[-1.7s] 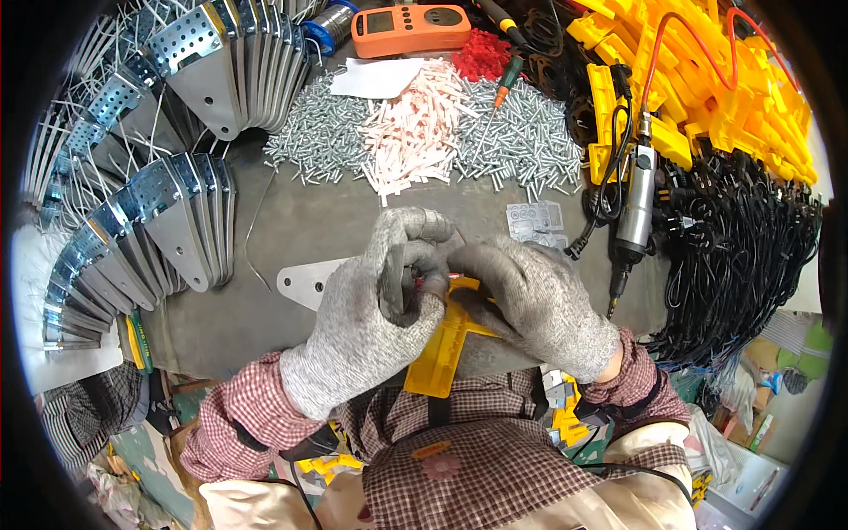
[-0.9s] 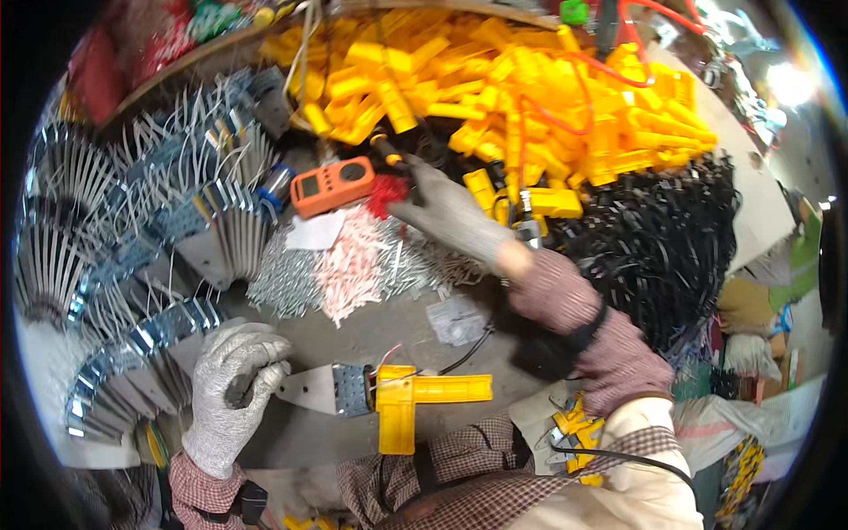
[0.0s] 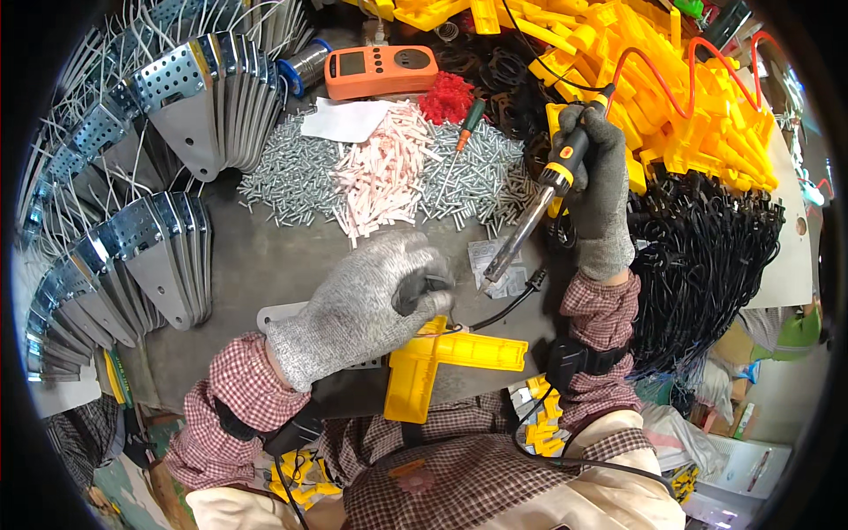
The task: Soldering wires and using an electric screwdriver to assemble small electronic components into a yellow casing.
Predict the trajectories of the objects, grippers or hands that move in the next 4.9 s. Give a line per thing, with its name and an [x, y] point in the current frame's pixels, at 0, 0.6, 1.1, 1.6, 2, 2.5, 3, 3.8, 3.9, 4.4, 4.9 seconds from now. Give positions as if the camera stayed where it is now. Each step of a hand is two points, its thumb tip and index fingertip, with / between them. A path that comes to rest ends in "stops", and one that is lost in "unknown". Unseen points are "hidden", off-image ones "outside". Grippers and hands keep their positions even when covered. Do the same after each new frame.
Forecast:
black and yellow soldering iron: [559, 172] [522, 188] [519, 187] [524, 188] [520, 188] [519, 188] [520, 202] [520, 201] [574, 181] [517, 111] [465, 60]
strand of solder wire: hidden [425, 294] [430, 297] [438, 286] [440, 287] hidden hidden hidden [235, 246] hidden hidden
left hand: [436, 301]/[440, 277] [396, 293]/[418, 275] [402, 293]/[421, 265] [406, 279]/[423, 259] [408, 274]/[430, 259] [422, 291]/[440, 265] [401, 327]/[430, 301] [297, 339]/[327, 303] [249, 346]/[267, 316] [393, 355]/[390, 336] [434, 299]/[437, 267]
right hand: [589, 111]/[564, 123] [551, 122]/[525, 137] [548, 121]/[520, 138] [552, 120]/[526, 135] [550, 120]/[526, 136] [550, 119]/[525, 137] [543, 124]/[519, 144] [549, 124]/[526, 144] [615, 133]/[586, 128] [457, 64]/[450, 55] [447, 293]/[455, 266]

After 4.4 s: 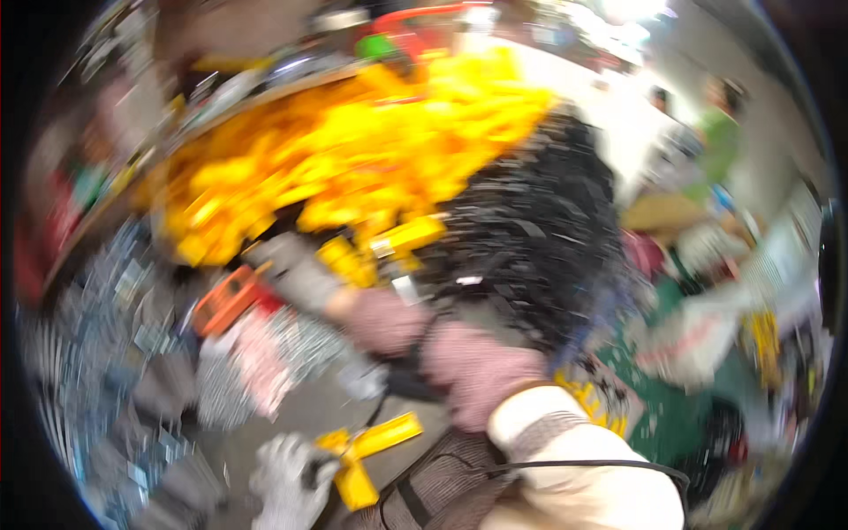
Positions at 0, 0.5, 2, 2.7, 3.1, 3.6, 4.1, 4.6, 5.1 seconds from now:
yellow T-shaped casing base: [350, 453] [356, 451] [349, 444] [347, 454] [333, 439] [328, 441] [329, 440] [313, 445] [307, 454]
triangular metal heating plate with perforated base: hidden hidden [269, 471] [269, 474] [267, 486] [269, 483] [270, 485] [261, 487] [241, 501]
black and yellow soldering iron: [309, 277] [271, 261] stops
green and orange hand screwdriver: [298, 303] [298, 303] [298, 303] [298, 303] [312, 343] [341, 409] [350, 414] [339, 421] [308, 323]
left hand: [337, 468]/[323, 457] [332, 422]/[323, 403] [351, 482]/[347, 457] [350, 483]/[343, 458] [355, 472]/[339, 452] [362, 467]/[341, 452] [358, 469]/[340, 454] [335, 468]/[325, 455] [318, 436]/[288, 386]
right hand: [267, 269]/[260, 265] [348, 413]/[342, 395] [340, 410]/[345, 400] [324, 375]/[309, 361] [338, 329]/[314, 324] [324, 436]/[322, 420] [317, 438]/[326, 423] [315, 445]/[302, 422] [306, 357]/[313, 335]

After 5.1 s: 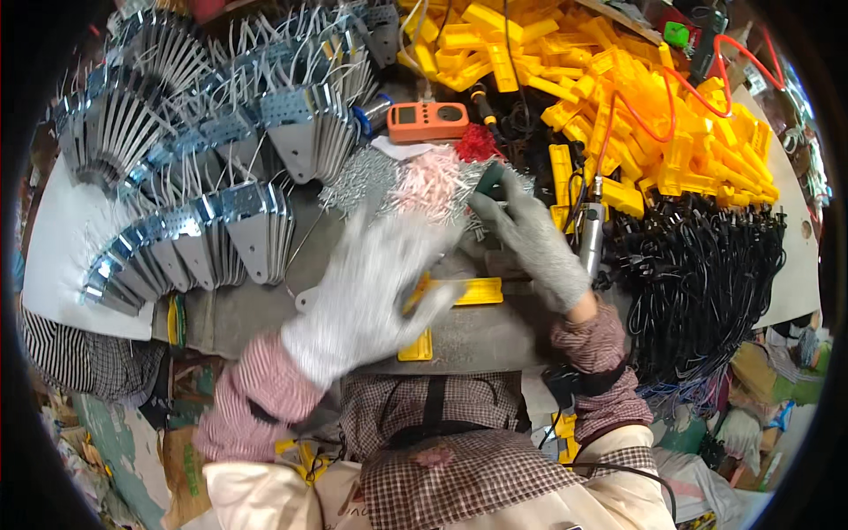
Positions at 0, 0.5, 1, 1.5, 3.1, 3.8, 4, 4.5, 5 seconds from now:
yellow T-shaped casing base: [424, 294] [424, 294] [427, 289] [420, 284] [415, 296] [406, 332] hidden hidden hidden
triangular metal heating plate with perforated base: [305, 301] [320, 300] [331, 300] [333, 302] [345, 309] [338, 301] [310, 302] [353, 307] [353, 307]
green and orange hand screwdriver: [488, 183] [505, 182] stops
black power cord with plug: [521, 259] [522, 271] [534, 271] [533, 271] [541, 262] stops
yellow T-shaped casing cover: hidden hidden hidden hidden [521, 268] [402, 303] [411, 320] [401, 302] [401, 302]
left hand: [444, 288]/[456, 222] [480, 285]/[466, 240] [415, 343]/[415, 321] [415, 335]/[418, 315] [447, 374]/[433, 333] [414, 378]/[418, 334] [435, 350]/[432, 275] [362, 212]/[355, 196] [321, 232]/[329, 208]
right hand: [473, 210]/[486, 196] [547, 274]/[545, 260] [519, 313]/[504, 293] [448, 314]/[423, 292] [506, 267]/[518, 241] [448, 297]/[450, 279] [451, 266]/[462, 261] [363, 184]/[359, 172] [385, 211]/[385, 199]

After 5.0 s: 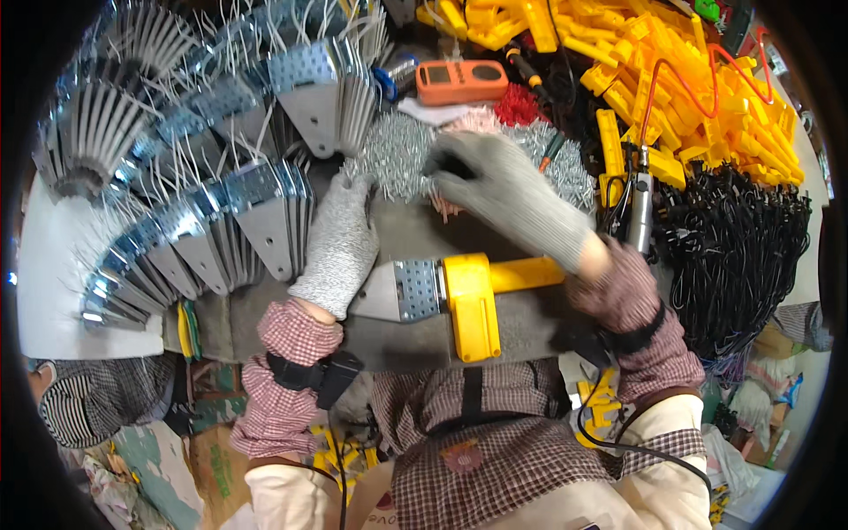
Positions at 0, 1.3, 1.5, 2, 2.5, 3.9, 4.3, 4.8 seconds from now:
silver electric screwdriver: [640, 216] [640, 216] [640, 216] [640, 216] [640, 216] [674, 211] [657, 239] [665, 228]
left hand: [359, 208]/[367, 181] [392, 173]/[388, 157] [390, 167]/[384, 152] [552, 257]/[553, 250] [539, 288]/[554, 266] [524, 293]/[540, 242] [539, 278]/[540, 242] [535, 279]/[548, 236]
right hand: [442, 183]/[440, 169] [408, 143]/[406, 140] [422, 127]/[421, 120] [548, 299]/[550, 281] [550, 306]/[552, 288] [658, 220]/[680, 189] [695, 259]/[670, 196] [738, 231]/[707, 164]

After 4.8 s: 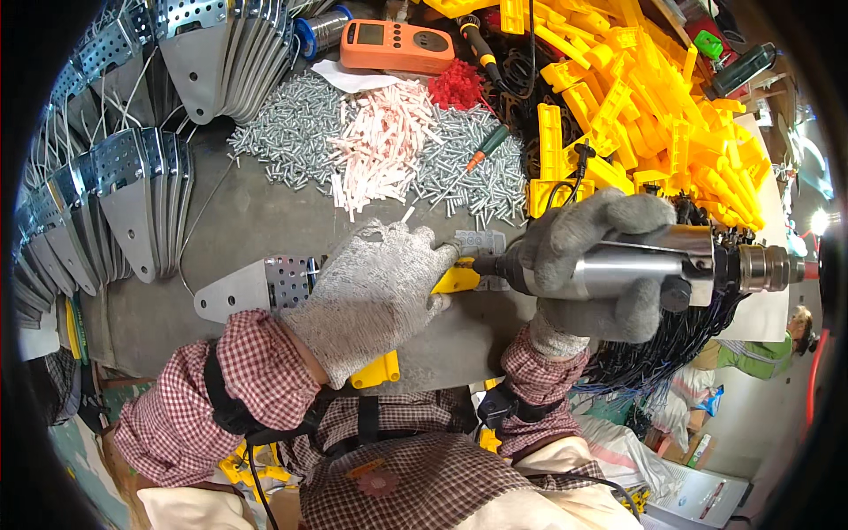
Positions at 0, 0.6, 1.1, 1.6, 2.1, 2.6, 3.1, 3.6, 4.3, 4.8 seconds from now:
triangular metal heating plate with perforated base: [254, 289] [254, 289] [254, 289] [254, 289] [207, 349] [238, 332] [397, 344] [442, 324] [442, 324] [417, 337]
black power cord with plug: [560, 196] [560, 196] [560, 196] [560, 196] [560, 196] [530, 259] [163, 380] [182, 298] stops
yellow T-shaped casing cover: [376, 368] [376, 368] [376, 368] [376, 368] [362, 333] [396, 342] [324, 341] [348, 348] [348, 348] [344, 360]
silver electric screwdriver: [623, 269] [492, 524] [505, 502] [488, 241] [591, 247] [592, 256] [592, 264] stops
yellow T-shaped casing half: [550, 159] [550, 159] [550, 159] [550, 159] [550, 159] [550, 159] [550, 159] [545, 159] [524, 179] [524, 179]
left hand: [437, 298]/[458, 247] [443, 289]/[432, 271] [446, 293]/[434, 270] [355, 310]/[359, 251] [331, 339]/[325, 278] [415, 341]/[421, 286] [274, 379]/[321, 401] [407, 197]/[414, 181] [421, 244]/[427, 226] [418, 321]/[412, 308]
right hand: [707, 281]/[684, 196] outside/[422, 513] outside/[411, 526] [348, 263]/[366, 161] [590, 235]/[592, 214] [567, 165]/[588, 164] [390, 282]/[374, 233] [508, 207]/[510, 206] [481, 241]/[478, 224] [452, 361]/[449, 346]

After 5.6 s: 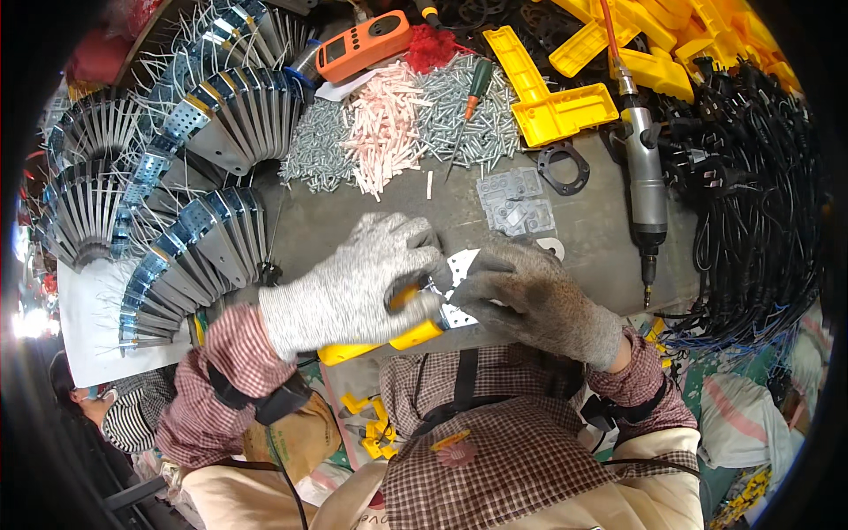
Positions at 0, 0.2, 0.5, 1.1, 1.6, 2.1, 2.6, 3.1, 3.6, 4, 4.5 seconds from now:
triangular metal heating plate with perforated base: [461, 285] [459, 267] [495, 260] [463, 240] [462, 246] [460, 250] [457, 247] [469, 272] [474, 271] [464, 280] [462, 256]
black power cord with plug: [268, 276] [263, 314] [258, 317] [258, 317] [258, 317] [258, 317] [258, 317] [258, 317] [258, 317] [258, 317] [266, 333]
yellow T-shaped casing cover: [408, 327] [421, 318] [425, 318] [403, 289] [413, 302] [413, 309] [411, 301] [410, 300] [409, 308] [408, 315] [403, 325]
silver electric screwdriver: [645, 179] [645, 179] [645, 179] [653, 152] [541, 208] [530, 210] [523, 204] [517, 192] [494, 187] [484, 189] [568, 200]
left hand: [437, 314]/[432, 277] [453, 339]/[436, 279] [446, 333]/[433, 279] [425, 292]/[394, 258] [421, 300]/[399, 259] [422, 306]/[403, 260] [427, 294]/[402, 261] [401, 278]/[398, 254] [413, 285]/[407, 236] [428, 299]/[415, 225] [352, 353]/[345, 335]
right hand: [472, 313]/[468, 298] [460, 317]/[455, 298] [459, 329]/[442, 300] [642, 180]/[661, 128] [572, 170]/[551, 138] [561, 175]/[546, 153] [552, 178]/[543, 128] [566, 155]/[548, 111] [539, 146]/[515, 128] [518, 156]/[498, 118] [635, 173]/[598, 99]

